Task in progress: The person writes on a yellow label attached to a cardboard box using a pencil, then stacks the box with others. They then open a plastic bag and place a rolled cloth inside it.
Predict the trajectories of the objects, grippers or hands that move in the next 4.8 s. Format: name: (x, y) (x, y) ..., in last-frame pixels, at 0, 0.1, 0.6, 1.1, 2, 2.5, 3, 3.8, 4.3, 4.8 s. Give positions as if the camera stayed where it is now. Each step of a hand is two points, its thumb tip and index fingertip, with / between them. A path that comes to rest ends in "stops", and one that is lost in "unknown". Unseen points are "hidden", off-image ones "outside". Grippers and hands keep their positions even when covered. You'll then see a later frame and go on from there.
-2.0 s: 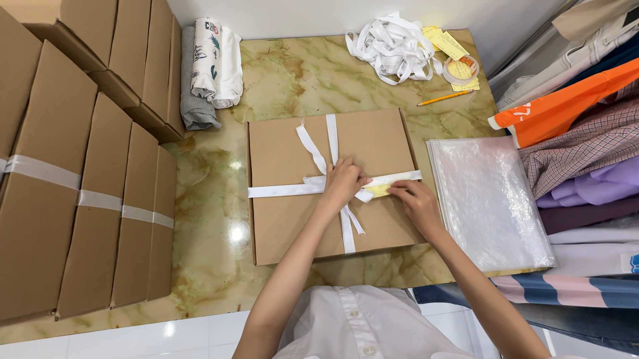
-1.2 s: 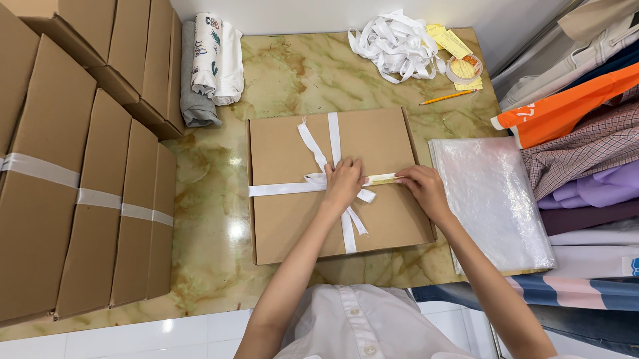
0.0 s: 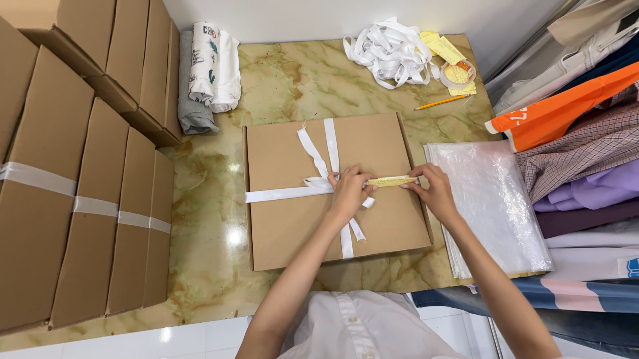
left hand: (375, 187)/(374, 181) (375, 189)/(376, 184) (372, 190)/(376, 188) (372, 188)/(376, 186) (370, 178)/(364, 174) (385, 197)/(386, 183) (385, 198)/(376, 182) (371, 197)/(368, 178) (302, 198)/(294, 182) (295, 208)/(287, 190)
right hand: (402, 185)/(410, 177) (402, 185)/(410, 181) (406, 186)/(412, 182) (404, 184)/(412, 175) (406, 175)/(415, 177) (404, 181)/(397, 176) (389, 191)/(390, 179) (398, 190)/(406, 176) (396, 191)/(417, 197) (411, 218)/(404, 214)

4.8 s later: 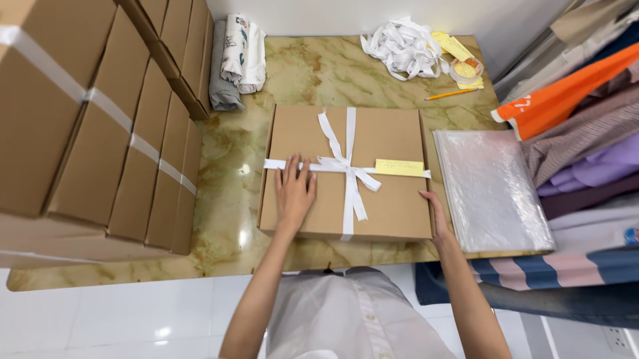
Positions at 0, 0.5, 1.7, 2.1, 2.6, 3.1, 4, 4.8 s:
cardboard box with white ribbon: (347, 173) (381, 162) outside outside outside outside outside outside
left hand: (314, 177)/(309, 161) (275, 179)/(257, 155) unknown
right hand: (420, 192)/(413, 192) (466, 225)/(453, 212) outside outside outside outside outside/(73, 173) outside/(58, 167)

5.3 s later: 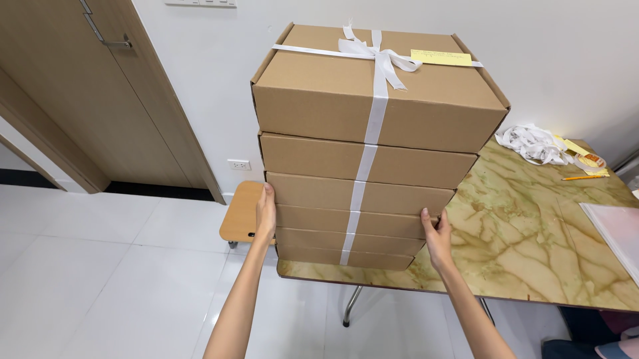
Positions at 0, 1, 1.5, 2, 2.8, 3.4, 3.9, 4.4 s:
clear plastic zip bag: (616, 237) (616, 237) (616, 237) (616, 237) (616, 237) outside outside (556, 228)
left hand: (266, 179)/(270, 177) (348, 210)/(353, 206) (520, 215)/(523, 214) (574, 211)/(576, 212) (528, 171)/(519, 179) (557, 183)/(556, 190) (552, 181)/(555, 188) (549, 208)/(530, 212)
right hand: (421, 206)/(439, 200) (496, 222)/(489, 215) outside outside (594, 226)/(595, 228) (605, 230)/(612, 226) (607, 231)/(614, 232) (550, 192)/(549, 193)

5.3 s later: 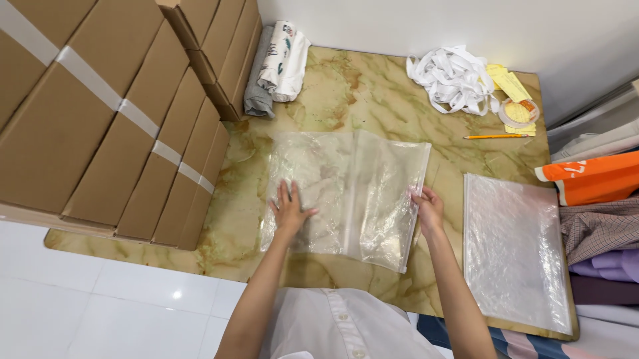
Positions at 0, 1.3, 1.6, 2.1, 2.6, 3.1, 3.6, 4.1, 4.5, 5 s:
clear plastic zip bag: (346, 197) (313, 183) (311, 182) (310, 181) (314, 183) (318, 182) (311, 185) (294, 185) (293, 194) (288, 194)
left hand: (318, 209)/(294, 181) (359, 203)/(352, 189) (338, 190)/(339, 188) (336, 194)/(333, 201) (338, 199)/(340, 200) (345, 215)/(355, 206) (330, 190)/(326, 194) (272, 175)/(275, 182) (328, 188)/(332, 192) (338, 190)/(334, 189)
right hand: (413, 194)/(419, 185) (372, 171)/(373, 172) (358, 166)/(354, 177) (337, 190)/(336, 198) (341, 196)/(346, 201) (359, 195)/(356, 203) (393, 154)/(390, 159) (359, 156)/(370, 161) (347, 170)/(359, 165) (336, 172)/(329, 177)

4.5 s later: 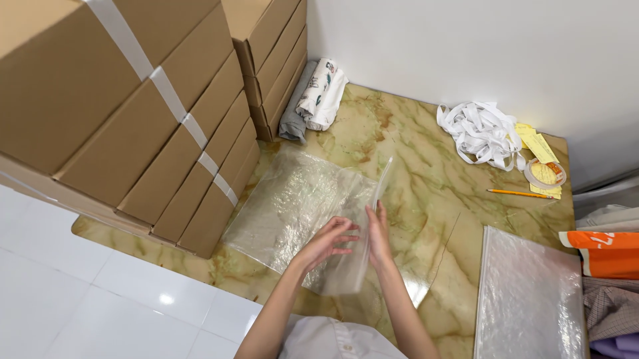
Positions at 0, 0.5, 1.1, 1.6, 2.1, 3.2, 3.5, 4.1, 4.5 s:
clear plastic zip bag: (312, 219) (309, 218) (304, 218) (305, 218) (305, 217) (292, 197) (288, 188) (289, 187) (291, 193)
rolled white printed cloth: (316, 87) (316, 87) (316, 87) (316, 87) (316, 87) (316, 87) (316, 87) (318, 86) (328, 104)
left hand: (350, 220)/(353, 224) (359, 223)/(354, 221) (350, 225)/(346, 220) (340, 217)/(345, 217) (316, 209)/(321, 216) (297, 183)/(300, 189) (278, 173)/(279, 178) (274, 173)/(272, 177) (279, 181)/(278, 187)
right hand: (370, 205)/(381, 201) (359, 205)/(351, 208) (342, 221)/(336, 204) (344, 220)/(342, 202) (364, 216)/(364, 202) (361, 182)/(358, 175) (343, 143)/(340, 139) (310, 109)/(322, 116) (338, 132)/(339, 134)

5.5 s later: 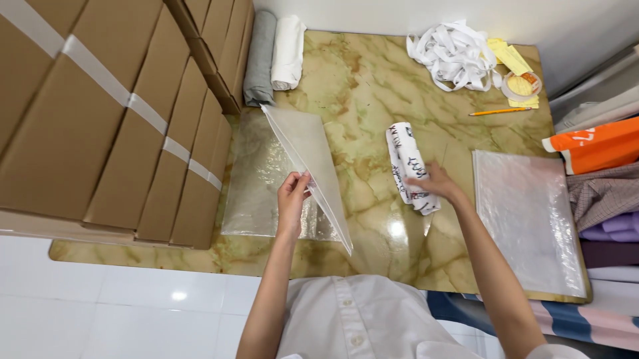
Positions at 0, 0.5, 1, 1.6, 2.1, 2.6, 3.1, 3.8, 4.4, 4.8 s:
clear plastic zip bag: (287, 177) (283, 175) (287, 172) (285, 178) (285, 186) (309, 185) (320, 185) (322, 187) (319, 183) (317, 183)
rolled white printed cloth: (411, 168) (408, 167) (396, 166) (388, 168) (393, 175) (432, 176) (418, 185) (389, 175) (351, 178) (336, 183)
left hand: (308, 174)/(308, 183) (309, 176)/(310, 185) (315, 173)/(315, 180) (320, 178)/(319, 187) (321, 181)/(320, 190) (381, 170)/(378, 175) (400, 181)/(395, 190) (406, 176)/(401, 189) (397, 187)/(394, 196) (374, 178)/(372, 178)
right hand: (404, 181)/(425, 165) (401, 157)/(424, 158) (408, 181)/(396, 160) (386, 172)/(401, 170) (373, 165)/(398, 167) (437, 157)/(415, 166) (411, 183)/(409, 172) (388, 169)/(385, 161) (336, 175)/(347, 171) (346, 173)/(357, 172)

